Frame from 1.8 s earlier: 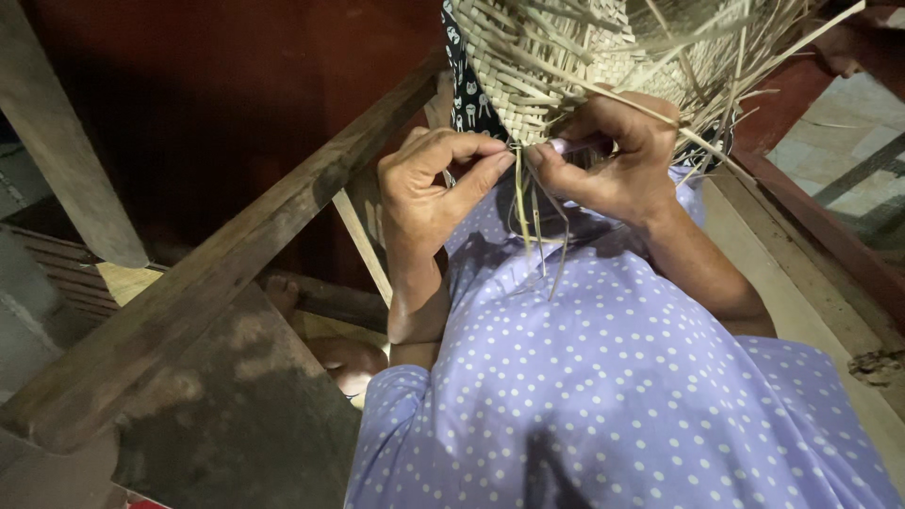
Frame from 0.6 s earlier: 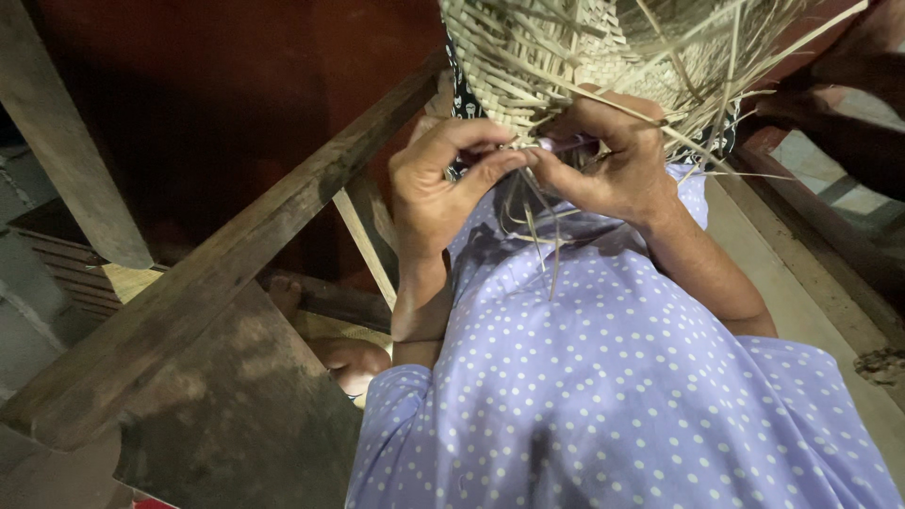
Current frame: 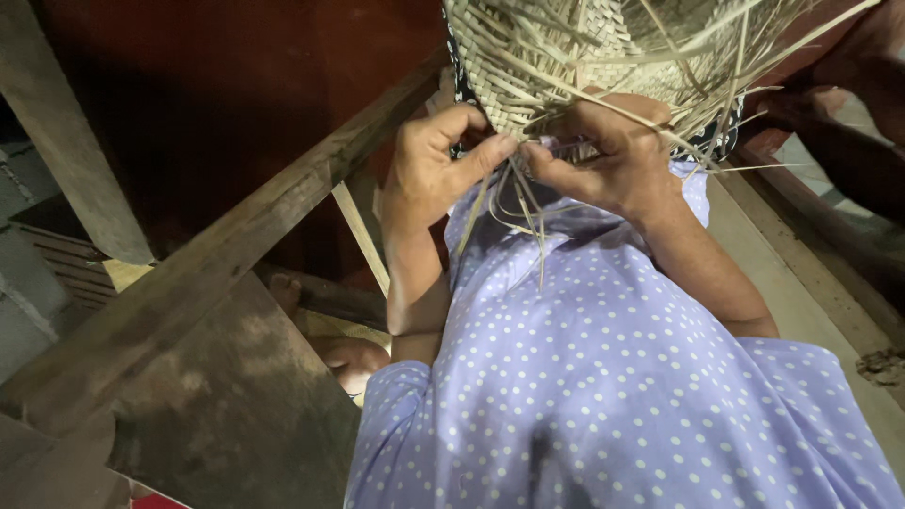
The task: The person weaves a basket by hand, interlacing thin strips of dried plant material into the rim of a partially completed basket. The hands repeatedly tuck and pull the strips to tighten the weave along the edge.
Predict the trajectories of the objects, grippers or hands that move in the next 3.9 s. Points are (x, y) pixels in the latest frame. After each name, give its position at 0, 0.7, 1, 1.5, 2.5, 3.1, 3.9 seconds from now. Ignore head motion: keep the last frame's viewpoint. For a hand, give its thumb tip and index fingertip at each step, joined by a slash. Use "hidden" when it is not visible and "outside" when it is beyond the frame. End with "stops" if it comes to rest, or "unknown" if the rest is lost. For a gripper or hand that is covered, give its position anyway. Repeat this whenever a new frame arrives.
partially woven straw basket: (601, 64) (608, 87) (597, 76) stops
right hand: (529, 148)/(551, 147) (649, 247)/(663, 220) (533, 158)/(568, 162) (536, 154)/(573, 162) (535, 157)/(570, 166) (538, 152)/(574, 162) (534, 145)/(571, 165)

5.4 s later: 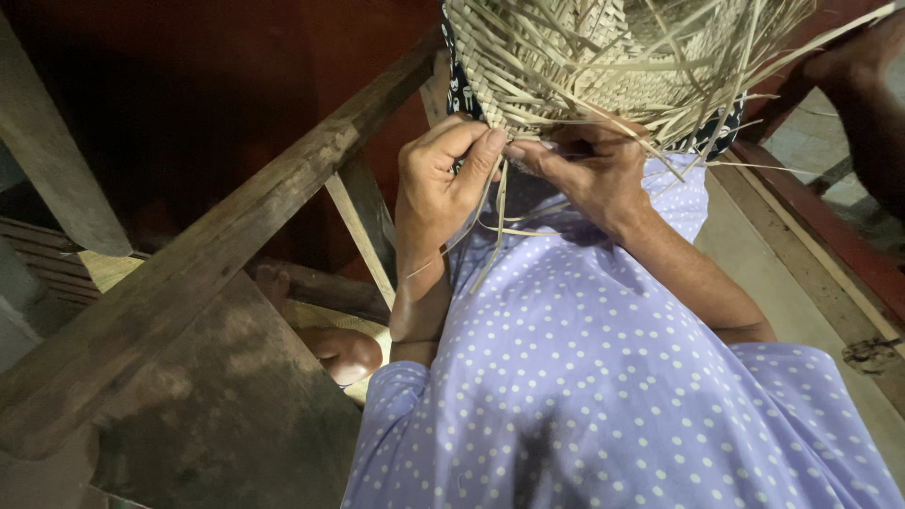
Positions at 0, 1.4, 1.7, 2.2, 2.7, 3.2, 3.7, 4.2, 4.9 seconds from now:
left hand: (502, 132)/(504, 155) (482, 203)/(493, 199) (500, 143)/(516, 140) (484, 267)/(530, 219) (511, 171)/(525, 168) (516, 180)/(508, 158) (512, 150)/(498, 135) (517, 159)/(494, 134) (507, 145)/(490, 144)
right hand: (496, 146)/(529, 151) (526, 143)/(558, 134) (525, 146)/(549, 136) (537, 134)/(558, 114) (521, 137)/(556, 135) (517, 145)/(558, 132) (525, 147)/(554, 141) (514, 148)/(543, 136) (513, 151)/(557, 160)

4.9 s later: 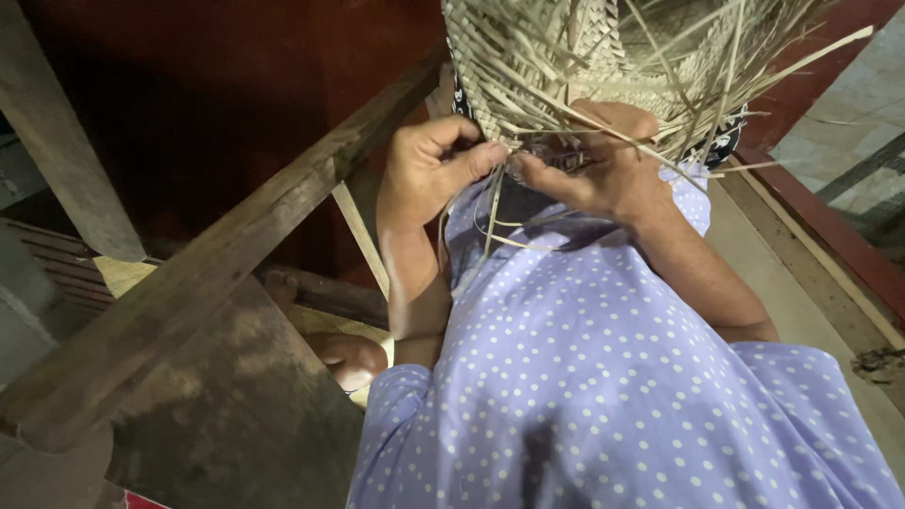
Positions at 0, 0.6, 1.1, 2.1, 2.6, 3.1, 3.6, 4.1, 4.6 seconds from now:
left hand: (509, 151)/(493, 150) (490, 126)/(478, 137) (489, 132)/(483, 165) (499, 139)/(500, 167) (497, 156)/(499, 153) (486, 159)/(499, 162) (500, 175)/(505, 182) (517, 178)/(516, 197) (485, 229)/(514, 181)
right hand: (515, 158)/(559, 166) (711, 286)/(676, 253) (529, 156)/(561, 168) (520, 153)/(539, 164) (521, 153)/(557, 162) (511, 161)/(544, 165) (521, 177)/(548, 174) (526, 168)/(553, 157) (521, 166)/(549, 147)

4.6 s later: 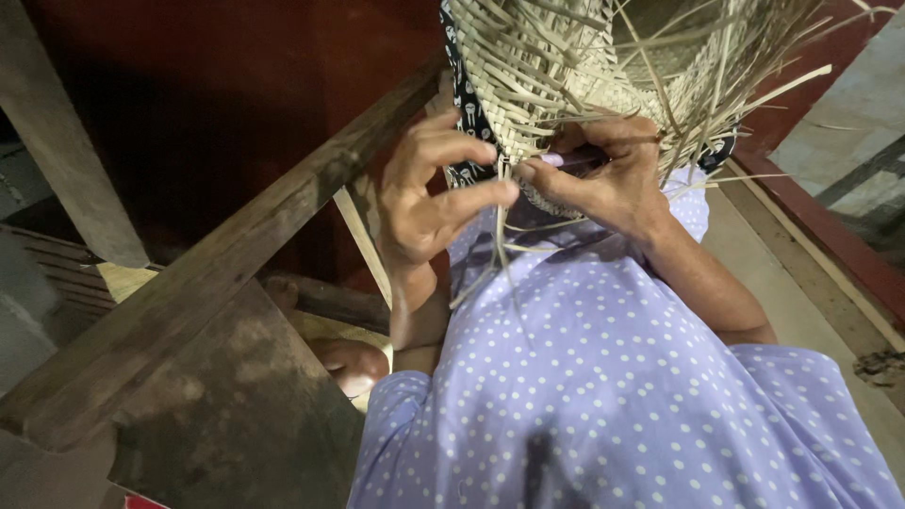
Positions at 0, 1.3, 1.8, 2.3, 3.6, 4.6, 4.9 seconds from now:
partially woven straw basket: (602, 73) (597, 82) (596, 84) (588, 88) stops
left hand: (485, 236)/(513, 190) (513, 172)/(499, 166) (533, 186)/(513, 172) (493, 149)/(475, 174) (492, 157)/(484, 173) (493, 156)/(489, 183) (490, 159)/(490, 183)
right hand: (519, 175)/(547, 156) (525, 172)/(547, 160) (535, 171)/(555, 178) (519, 162)/(560, 148) (523, 173)/(557, 179) stops

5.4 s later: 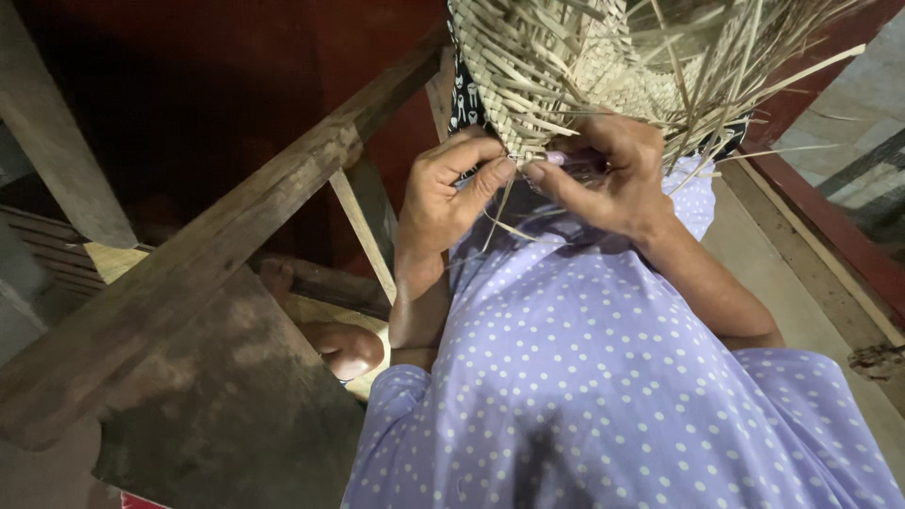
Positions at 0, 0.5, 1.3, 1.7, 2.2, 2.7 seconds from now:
partially woven straw basket: (602, 76) (603, 76) (602, 75) (623, 65) (641, 46) (629, 44)
small purple weaving tool: (561, 158) (562, 160) (557, 159) (589, 158) (588, 134) (572, 123)
thin dried plant strip: hidden hidden hidden (517, 199) (523, 195) (442, 258)
left hand: (510, 161)/(514, 167) (504, 161)/(509, 154) (501, 167)/(506, 168) (489, 218)/(511, 176) (513, 217)/(527, 216) (401, 402)/(396, 392)
right hand: (535, 167)/(565, 158) (527, 155)/(562, 155) (510, 161)/(543, 156) (542, 179)/(582, 149) (533, 162)/(571, 145) (531, 173)/(566, 108)

